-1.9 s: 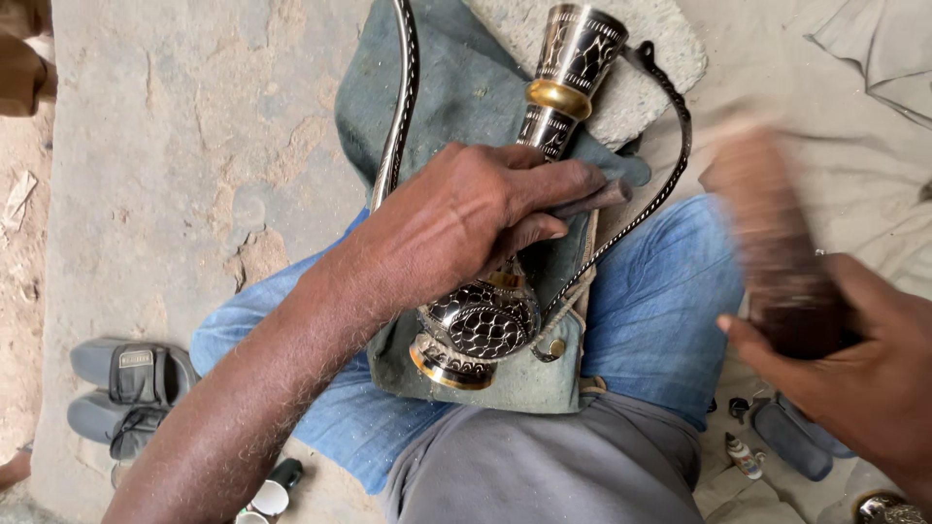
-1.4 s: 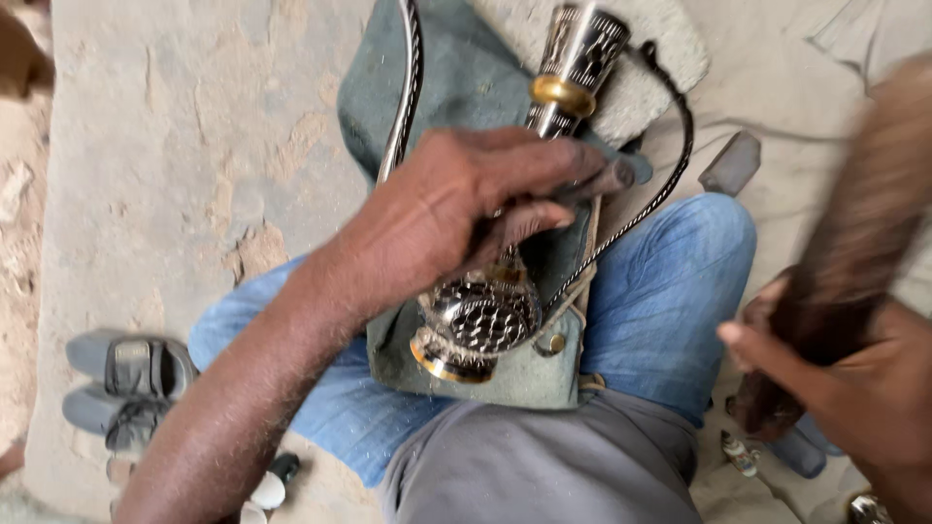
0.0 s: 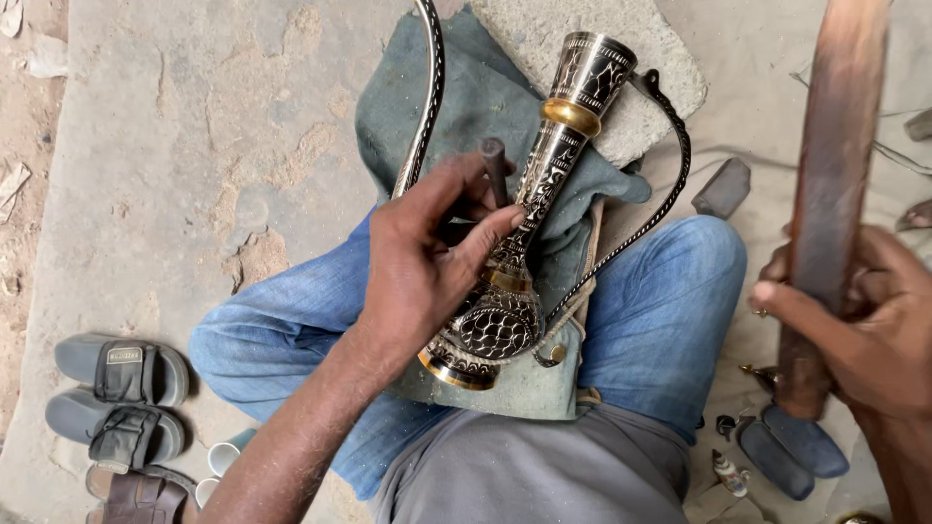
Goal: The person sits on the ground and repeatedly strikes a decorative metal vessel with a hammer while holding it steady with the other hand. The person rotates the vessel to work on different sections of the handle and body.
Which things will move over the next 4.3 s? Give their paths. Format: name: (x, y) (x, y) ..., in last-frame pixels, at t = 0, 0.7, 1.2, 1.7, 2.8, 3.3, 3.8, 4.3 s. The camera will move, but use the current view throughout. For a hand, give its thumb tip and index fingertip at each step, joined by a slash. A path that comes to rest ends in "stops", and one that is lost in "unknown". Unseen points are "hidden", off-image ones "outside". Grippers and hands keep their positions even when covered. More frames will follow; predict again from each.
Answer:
wooden mallet stick: (830, 204) (693, 70) (679, 74) (827, 19) (740, 25) (645, 71) (887, 30) (844, 240)
small metal chisel: (497, 175) (478, 163) (481, 162) (478, 154) (485, 151) (489, 157) (490, 155) (585, 207)
left hand: (517, 221)/(492, 183) (519, 196)/(473, 194) (518, 191)/(477, 190) (516, 187)/(472, 179) (515, 187)/(481, 164) (516, 188)/(487, 153) (516, 191)/(487, 163) (569, 238)/(597, 190)
right hand: (763, 288)/(791, 240) (867, 93)/(826, 21) (908, 38)/(861, 22) (820, 91)/(804, 63) (799, 116)/(746, 22) (796, 91)/(768, 20) (797, 99)/(798, 46) (750, 293)/(768, 273)

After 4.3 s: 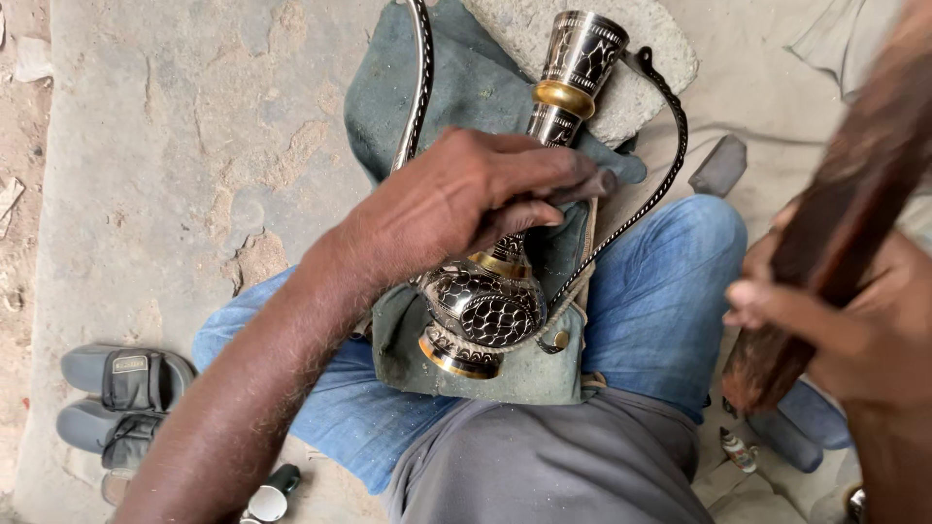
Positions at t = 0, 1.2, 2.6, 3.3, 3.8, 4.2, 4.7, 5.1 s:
wooden mallet stick: (842, 211) (823, 328) (742, 289) (835, 333) (653, 296) (684, 292) (684, 214) (627, 140)
small metal chisel: (580, 191) (606, 217) (597, 207) (596, 196) (399, 139) (403, 146) (464, 180) (470, 184)
engraved metal ewer: (513, 240) (512, 243) (512, 243) (507, 244) (492, 219) (492, 219) (487, 233) (488, 234)
left hand: (565, 222)/(591, 172) (577, 211)/(625, 200) (571, 227)/(618, 178) (581, 210)/(612, 179) (431, 160)/(414, 130) (437, 184)/(424, 151) (482, 217)/(473, 163) (483, 221)/(477, 161)
right hand: (750, 270)/(766, 249) (717, 314)/(744, 314) (700, 381)/(738, 335) (702, 361)/(735, 341) (594, 370)/(611, 336) (632, 356)/(646, 310) (700, 288)/(710, 253) (736, 247)/(730, 223)

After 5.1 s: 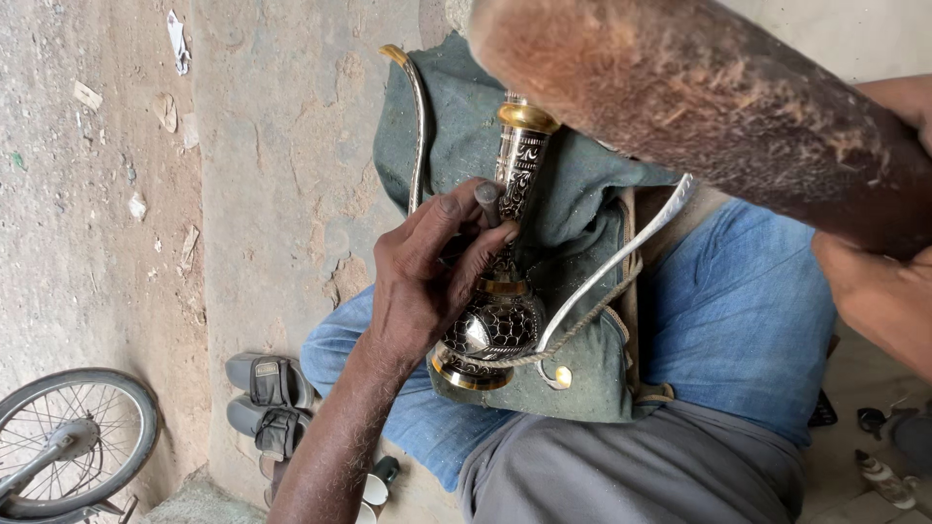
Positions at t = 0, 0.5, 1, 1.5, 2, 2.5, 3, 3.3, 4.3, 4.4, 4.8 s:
wooden mallet stick: (706, 109) (685, 188) (700, 185) (726, 152) (735, 154) (864, 38) outside (841, 204) outside (813, 239) (827, 258)
small metal chisel: (489, 205) (501, 217) (507, 218) (512, 204) (516, 204) (483, 172) (567, 175) (579, 195) (589, 199) (584, 205) (584, 211)
left hand: (509, 238)/(492, 183) (515, 240)/(498, 188) (517, 243)/(501, 187) (522, 240)/(508, 182) (523, 245)/(516, 182) (507, 215)/(491, 160) (554, 223)/(573, 166) (559, 235)/(589, 171) (566, 237)/(607, 178) (568, 237)/(609, 179) (573, 239)/(616, 182)
right hand: (870, 219)/(861, 189) (807, 222)/(776, 162) (845, 210)/(794, 154) (828, 200)/(802, 134) (869, 229)/(827, 181) (919, 160)/(930, 168) (831, 319)/(867, 287) (828, 324)/(868, 280) (820, 325)/(865, 291) (825, 330)/(867, 291) (832, 338)/(881, 306)

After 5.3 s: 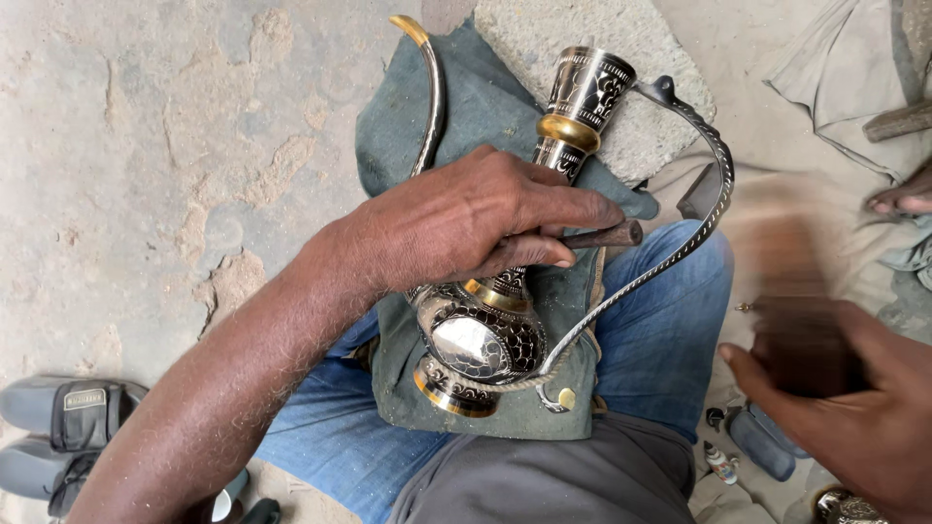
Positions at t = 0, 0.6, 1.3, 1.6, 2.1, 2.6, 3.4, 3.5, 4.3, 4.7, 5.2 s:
wooden mallet stick: (794, 298) (771, 301) (753, 310) (855, 306) (839, 448) (740, 323) (719, 302) (671, 297) (763, 306) (787, 312) (703, 316)
small metal chisel: (597, 237) (600, 240) (603, 243) (605, 242) (620, 227) (606, 221) (590, 218) (588, 223) (596, 232) (603, 235) (603, 243)
left hand: (576, 265)/(623, 224) (584, 268)/(632, 224) (583, 269)/(630, 227) (582, 268)/(630, 226) (600, 257)/(649, 208) (571, 231)/(614, 199) (563, 240)/(594, 200) (565, 241)/(599, 201) (574, 245)/(623, 207) (578, 257)/(627, 219) (582, 268)/(627, 226)
right hand: (748, 365)/(768, 331) (758, 363)/(783, 350) (737, 386)/(769, 355) (730, 370)/(766, 342) (704, 410)/(744, 363) (672, 386)/(697, 344) (647, 366)/(674, 335) (645, 368)/(671, 336) (658, 367)/(693, 347) (665, 373)/(700, 348) (677, 376)/(713, 348)

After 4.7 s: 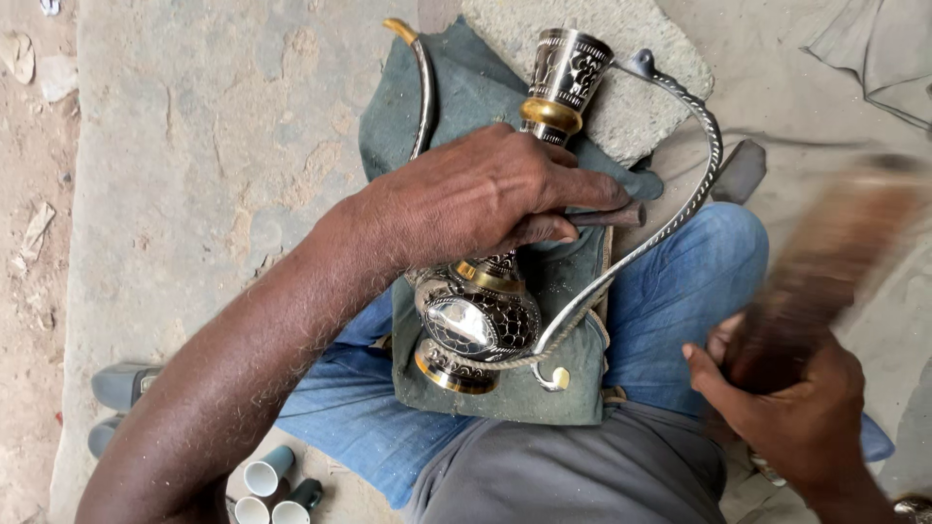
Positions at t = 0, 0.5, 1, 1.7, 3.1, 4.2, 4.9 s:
wooden mallet stick: (815, 291) (722, 298) (750, 286) (717, 285) hidden (642, 370) (727, 299)
small metal chisel: (603, 217) (602, 224) (600, 213) (599, 214) (378, 204) (382, 230) (526, 38)
engraved metal ewer: (498, 258) (494, 256) (490, 251) (495, 258) (495, 222) (525, 227) (546, 226)
left hand: (579, 240)/(628, 199) (581, 250)/(628, 206) (589, 241)/(640, 189) (582, 231)/(631, 190) (405, 212)/(405, 220) (400, 259)/(389, 231) (540, 96)/(525, 19)
right hand: (689, 360)/(726, 333) (702, 363)/(740, 333) (703, 373)/(740, 323) (721, 351)/(745, 334) (565, 346)/(548, 321) (631, 313)/(622, 254) (725, 302)/(737, 232)

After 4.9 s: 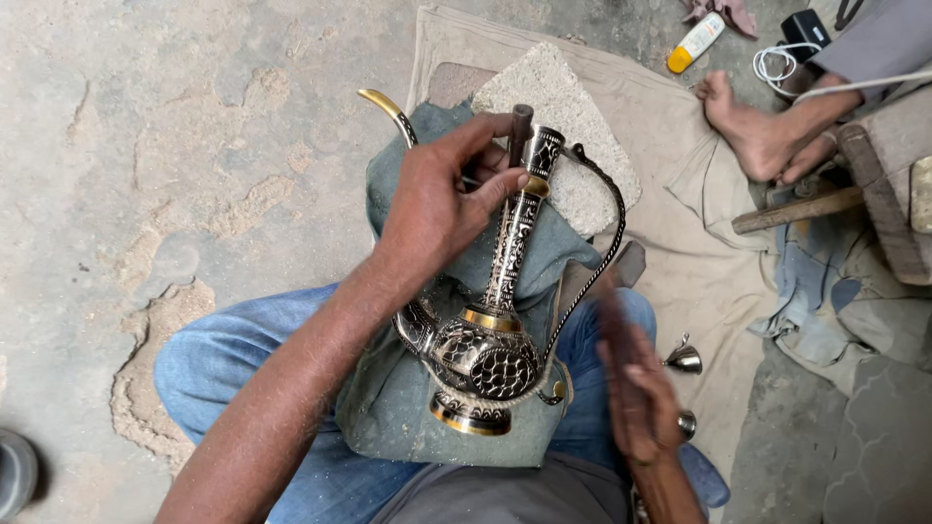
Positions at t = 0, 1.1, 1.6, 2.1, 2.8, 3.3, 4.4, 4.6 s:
wooden mallet stick: (622, 364) (767, 30) (783, 37) (824, 31) (876, 186) (667, 107) (784, 122) (792, 135)
small metal chisel: (518, 138) (518, 146) (521, 143) (522, 142) (537, 147) (546, 157) (553, 159) (553, 160)
left hand: (522, 182)/(519, 125) (531, 192)/(515, 132) (532, 187)/(518, 130) (530, 185)/(517, 129) (546, 191)/(532, 142) (547, 197)/(542, 142) (550, 197)/(549, 140) (550, 198)/(551, 141)
right hand: (624, 365)/(626, 312) (773, 86)/(731, 60) (764, 109)/(715, 79) (740, 91)/(713, 90) (761, 120)/(750, 87) (733, 193)/(716, 111) (758, 228)/(751, 139) (758, 244)/(780, 155)

